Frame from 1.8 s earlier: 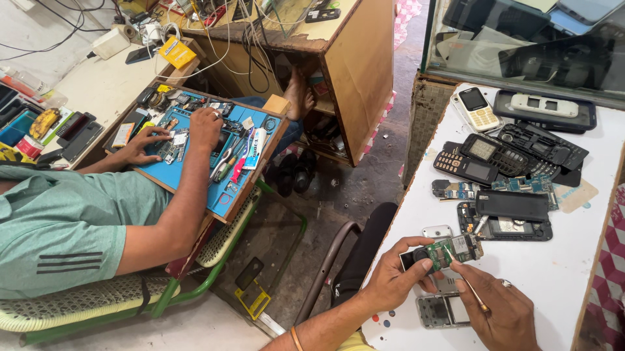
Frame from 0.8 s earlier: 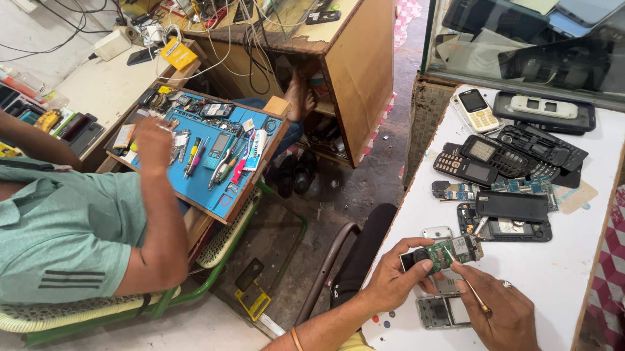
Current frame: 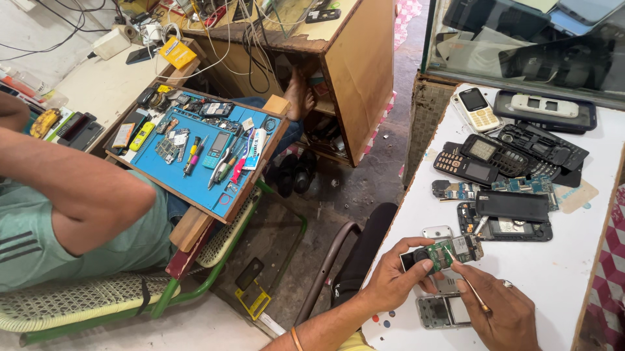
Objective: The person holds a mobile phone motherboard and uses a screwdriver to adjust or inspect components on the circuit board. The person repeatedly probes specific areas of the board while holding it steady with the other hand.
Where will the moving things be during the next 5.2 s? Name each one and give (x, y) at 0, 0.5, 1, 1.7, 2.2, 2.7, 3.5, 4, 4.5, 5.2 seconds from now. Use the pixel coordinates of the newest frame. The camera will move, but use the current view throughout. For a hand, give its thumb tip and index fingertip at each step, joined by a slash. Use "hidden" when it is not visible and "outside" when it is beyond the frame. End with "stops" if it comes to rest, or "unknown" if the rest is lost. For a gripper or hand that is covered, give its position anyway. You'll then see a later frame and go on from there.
copper-colored precision screwdriver: (466, 279) (467, 279) (467, 280) (462, 283) (461, 284) (464, 280) (468, 280) (463, 281) (462, 283) (512, 262)
left hand: (427, 263)/(432, 245) (426, 263)/(433, 245) (427, 263)/(432, 245) (426, 263)/(431, 245) (421, 263)/(425, 246) (419, 260)/(424, 242) (427, 264)/(433, 246) (426, 264)/(431, 245) (423, 261)/(430, 244) (416, 253)/(425, 245)
right hand: (460, 285)/(459, 264) (461, 285)/(458, 265) (461, 285)/(459, 266) (459, 287)/(457, 267) (457, 288)/(456, 269) (455, 282)/(454, 264) (461, 285)/(460, 265) (458, 286)/(457, 266) (458, 286)/(457, 266) (489, 270)/(495, 249)

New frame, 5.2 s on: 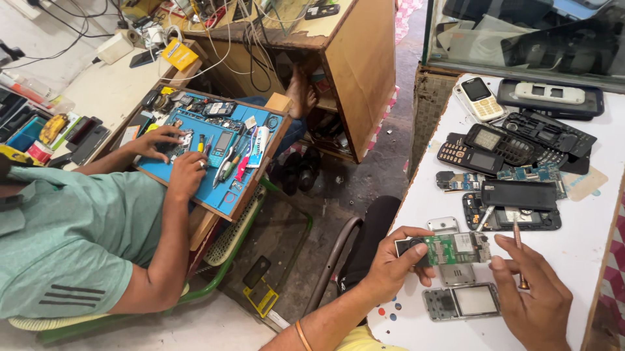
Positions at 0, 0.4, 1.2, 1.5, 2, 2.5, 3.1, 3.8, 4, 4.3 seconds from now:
green phone motherboard: (442, 249) (443, 254) (449, 254) (450, 251) (448, 244) (447, 244) (456, 255) (442, 255) stops
copper-colored precision screwdriver: (520, 252) (519, 252) (504, 252) (507, 256) (512, 253) (513, 254) (514, 249) (499, 260) stops
left hand: (422, 246)/(431, 237) (423, 244)/(431, 241) (413, 233)/(427, 226) (410, 234)/(423, 246) (407, 231)/(421, 242) (417, 241)/(423, 242) (434, 263)/(435, 256) (418, 239)/(426, 250) stops
right hand: (496, 260)/(502, 239) (495, 268)/(499, 238) (466, 281)/(485, 247) (465, 277)/(487, 247) (470, 271)/(494, 238) (476, 270)/(496, 239) (481, 265)/(499, 235) (461, 283)/(481, 246) stops

